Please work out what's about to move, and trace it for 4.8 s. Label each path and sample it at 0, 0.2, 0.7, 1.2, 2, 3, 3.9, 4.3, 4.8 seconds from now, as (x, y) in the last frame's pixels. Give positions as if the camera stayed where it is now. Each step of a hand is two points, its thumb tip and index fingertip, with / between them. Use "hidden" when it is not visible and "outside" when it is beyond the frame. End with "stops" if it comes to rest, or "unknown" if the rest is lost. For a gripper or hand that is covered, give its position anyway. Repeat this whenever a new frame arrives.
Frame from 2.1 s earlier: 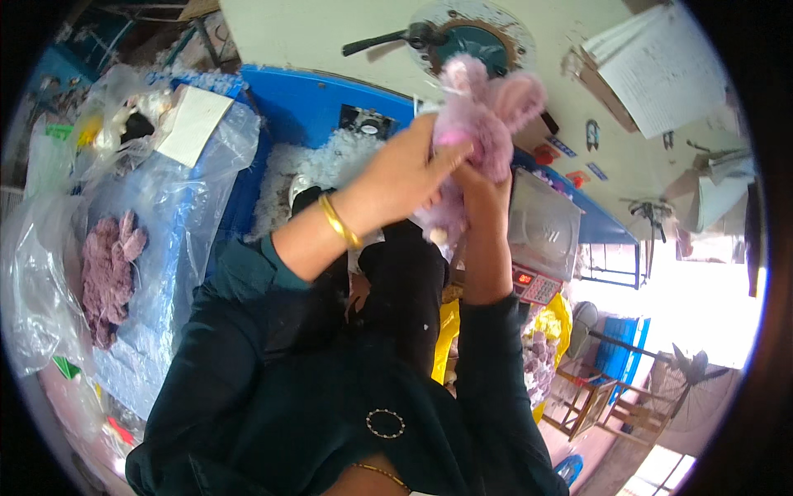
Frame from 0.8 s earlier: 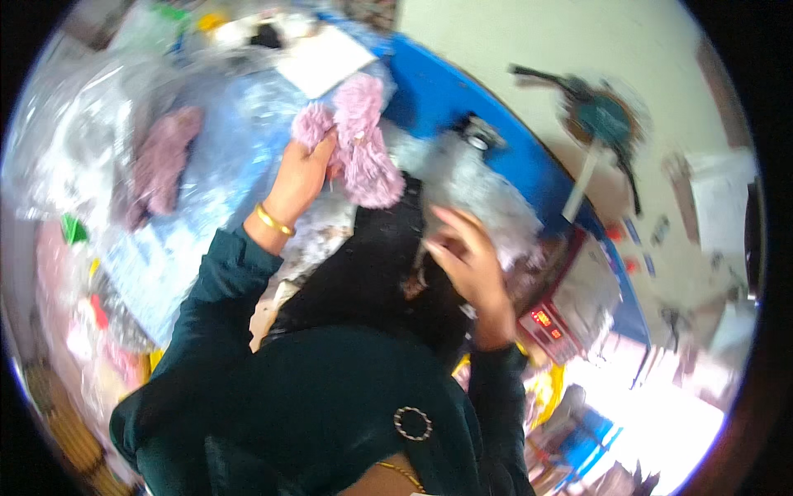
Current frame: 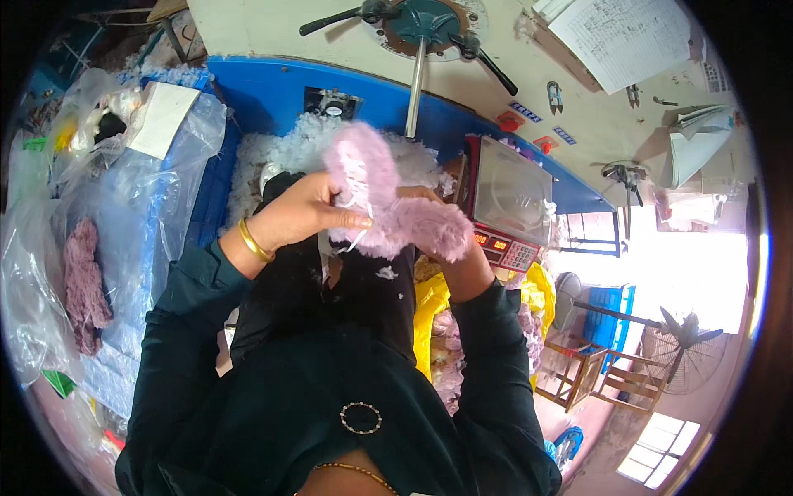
pink plush bunny: (384, 213) (391, 205) (395, 107) (411, 120) (414, 116) (404, 167) (407, 111) (407, 120) (399, 107)
left hand: (366, 221)/(373, 206) (373, 204)/(375, 173) (391, 101)/(394, 92) (384, 109)/(393, 116) (391, 149)/(391, 131) (362, 143)/(378, 141) (408, 159)/(388, 133) (401, 161)/(388, 144) (397, 129)/(396, 140)
right hand: (392, 231)/(376, 211) (391, 213)/(391, 195) (404, 112)/(428, 94) (432, 88)/(441, 83) (440, 87)/(447, 87) (411, 181)/(386, 177) (404, 83)/(419, 88) (402, 98)/(412, 104) (405, 66)/(416, 80)

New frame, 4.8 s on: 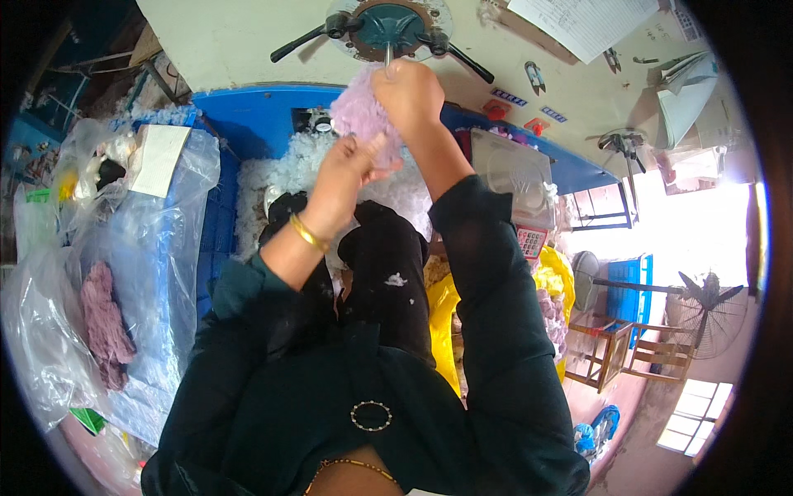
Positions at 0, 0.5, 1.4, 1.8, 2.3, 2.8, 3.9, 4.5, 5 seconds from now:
pink plush bunny: (365, 118) (372, 106) (368, 124) (363, 126) (405, 120) (388, 98) (396, 91) (454, 192) hidden
left hand: (379, 137)/(380, 147) (383, 121)/(374, 121) (387, 168)/(387, 141) (371, 166)/(375, 134) (408, 106)/(418, 113) (414, 132)/(406, 109) (404, 90)/(382, 74) (293, 218)/(278, 192) (131, 291)/(121, 295)
right hand: (378, 73)/(391, 85) (379, 69)/(390, 81) (389, 117)/(406, 129) (384, 120)/(403, 134) (427, 107)/(423, 95) (394, 162)/(392, 101) (385, 87)/(395, 64) (443, 223)/(446, 197) (522, 283)/(526, 271)

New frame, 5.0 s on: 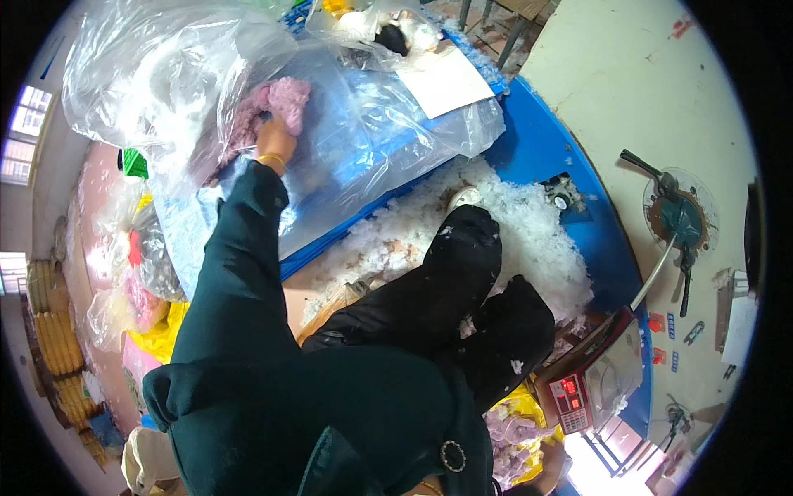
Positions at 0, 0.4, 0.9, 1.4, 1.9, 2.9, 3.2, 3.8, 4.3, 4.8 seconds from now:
pink plush bunny: (266, 112) (500, 270) (589, 350) (601, 370) (613, 370) (634, 321) (645, 290) (649, 317) (651, 295) (638, 334)
left hand: (299, 134)/(287, 127) (442, 246)/(445, 239) (555, 295)/(558, 293) (573, 331)/(574, 333) (566, 344)/(574, 329) (614, 279)/(625, 271) (623, 254)/(625, 250) (605, 292)/(607, 281) (612, 305)/(622, 277) (613, 283)/(608, 279)
right hand: (542, 439)/(551, 434) (503, 301)/(514, 275) (553, 323)/(552, 308) (565, 348)/(567, 337) (561, 356)/(571, 319) (619, 304)/(627, 301) (634, 264)/(652, 270) (636, 286)/(638, 288) (665, 248)/(663, 249) (627, 321)/(615, 302)

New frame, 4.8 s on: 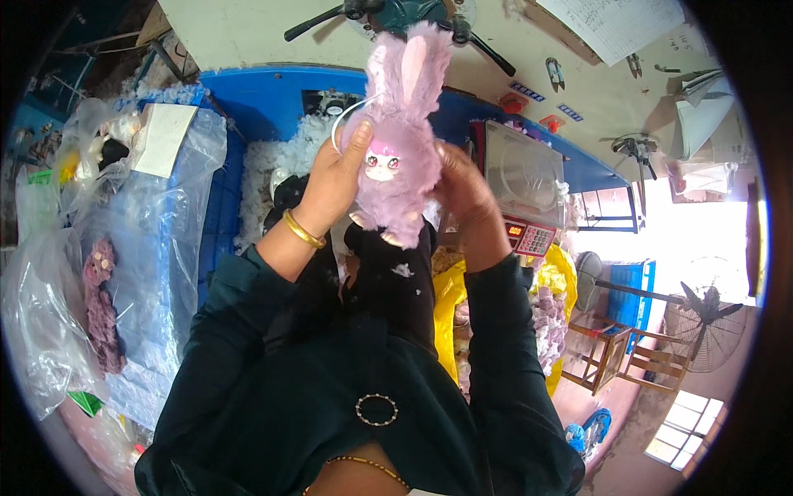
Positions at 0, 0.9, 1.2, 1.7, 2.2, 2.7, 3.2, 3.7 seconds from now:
pink plush bunny: (396, 155) (378, 115) (395, 87) (388, 129) (384, 126) (387, 111) (396, 65) (381, 98)
left hand: (370, 133)/(378, 131) (404, 136)/(393, 143) (411, 136)/(393, 118) (383, 134)/(382, 133) (408, 170)/(406, 147) (392, 142)/(398, 116) (390, 120)/(396, 101) (398, 139)/(398, 113)
right hand: (428, 142)/(406, 140) (385, 99)/(397, 99) (398, 54)/(409, 56) (396, 85)/(411, 97) (392, 83)/(404, 90) (396, 73)/(412, 85) (413, 78)/(425, 91) (399, 86)/(417, 101)

